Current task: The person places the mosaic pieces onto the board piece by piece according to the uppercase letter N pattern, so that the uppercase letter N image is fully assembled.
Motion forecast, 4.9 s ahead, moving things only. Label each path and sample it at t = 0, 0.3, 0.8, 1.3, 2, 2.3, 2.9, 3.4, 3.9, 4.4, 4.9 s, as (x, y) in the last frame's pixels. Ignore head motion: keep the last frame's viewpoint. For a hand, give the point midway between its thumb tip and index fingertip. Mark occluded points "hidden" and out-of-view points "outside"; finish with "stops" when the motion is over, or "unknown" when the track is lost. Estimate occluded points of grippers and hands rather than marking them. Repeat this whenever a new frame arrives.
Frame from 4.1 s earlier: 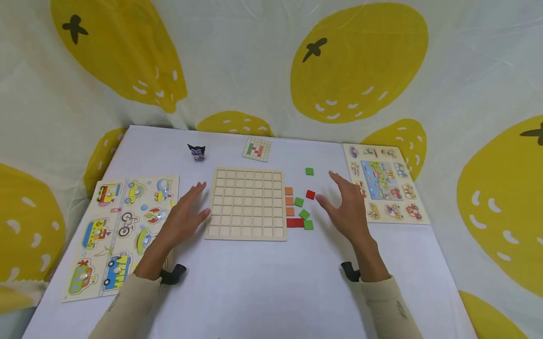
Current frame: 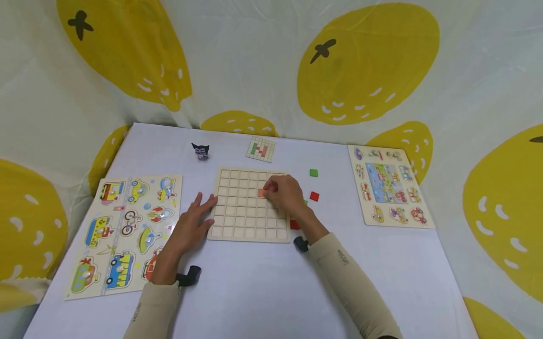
orange square tile: hidden hidden (294, 202) (294, 203) (276, 197) (265, 201) stops
right hand: (269, 192) (282, 193) (297, 201) (298, 202) (282, 197) (273, 200) (269, 200) (269, 201) (289, 199) (298, 212) (297, 213)

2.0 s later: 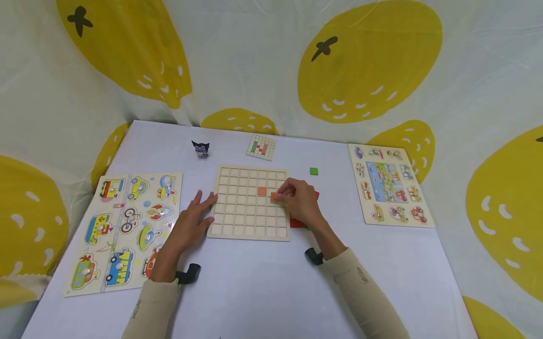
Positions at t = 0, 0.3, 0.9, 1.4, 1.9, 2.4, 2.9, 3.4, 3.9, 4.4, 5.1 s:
orange square tile: (276, 196) (265, 200) stops
orange square tile: (293, 212) (293, 212) (293, 212) (293, 212) (293, 212) (294, 212) (294, 213) (290, 210) (273, 212) (263, 211) (260, 212)
right hand: (282, 196) (273, 198) (269, 199) (269, 199) (289, 197) (298, 211) (297, 212) (295, 208) (280, 212) (272, 210) (268, 212)

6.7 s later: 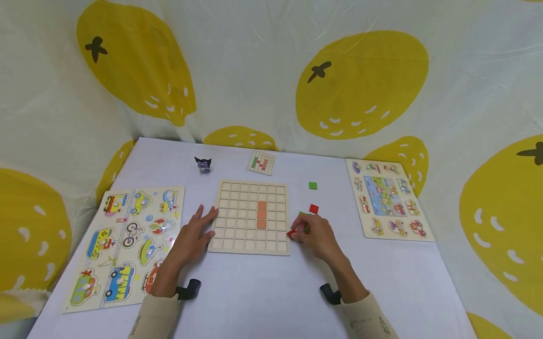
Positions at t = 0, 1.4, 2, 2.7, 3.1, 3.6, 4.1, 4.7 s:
red square tile: (292, 233) (261, 234) stops
red square tile: (303, 237) (303, 237) (303, 237) (304, 236) (303, 237) (299, 238) (284, 232) (260, 225)
right hand: (297, 235) (268, 233) (270, 234) (305, 237) (308, 239) (304, 240) (291, 232) (267, 224)

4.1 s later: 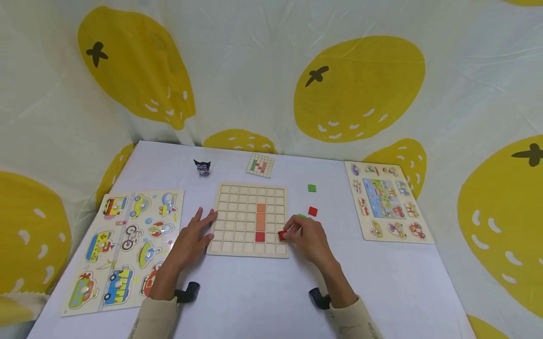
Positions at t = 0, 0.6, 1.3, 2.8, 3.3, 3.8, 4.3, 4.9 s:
red square tile: (283, 234) (259, 227) (250, 227) stops
red square tile: (312, 212) (312, 212) (312, 212) (313, 211) (310, 212) (293, 215) (263, 220) (244, 216)
right hand: (290, 234) (266, 226) (257, 225) (319, 211) (317, 212) (299, 214) (270, 218) (251, 215)

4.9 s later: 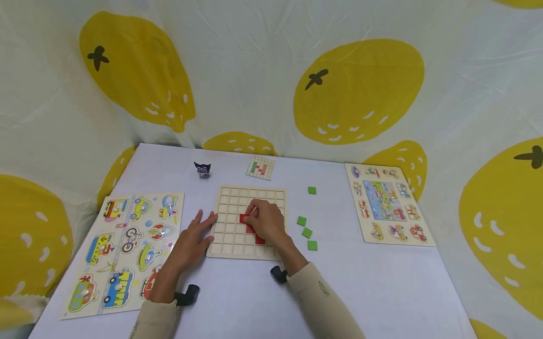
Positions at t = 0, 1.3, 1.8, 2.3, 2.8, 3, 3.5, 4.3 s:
green square tile: (301, 221) hidden (301, 221) (298, 221) (283, 216) (273, 214) (247, 211) (232, 210)
right hand: (250, 217) (280, 214) (306, 220) (303, 221) (290, 214) (280, 213) (255, 210) (240, 208)

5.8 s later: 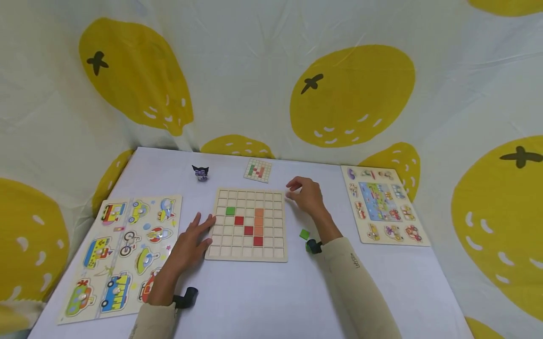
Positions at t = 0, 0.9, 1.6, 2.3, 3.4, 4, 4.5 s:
green square tile: hidden (308, 195) (276, 208) (234, 220) (229, 220) stops
right hand: (292, 191) (311, 196) (281, 206) (241, 217) (249, 216) (304, 227) (308, 235)

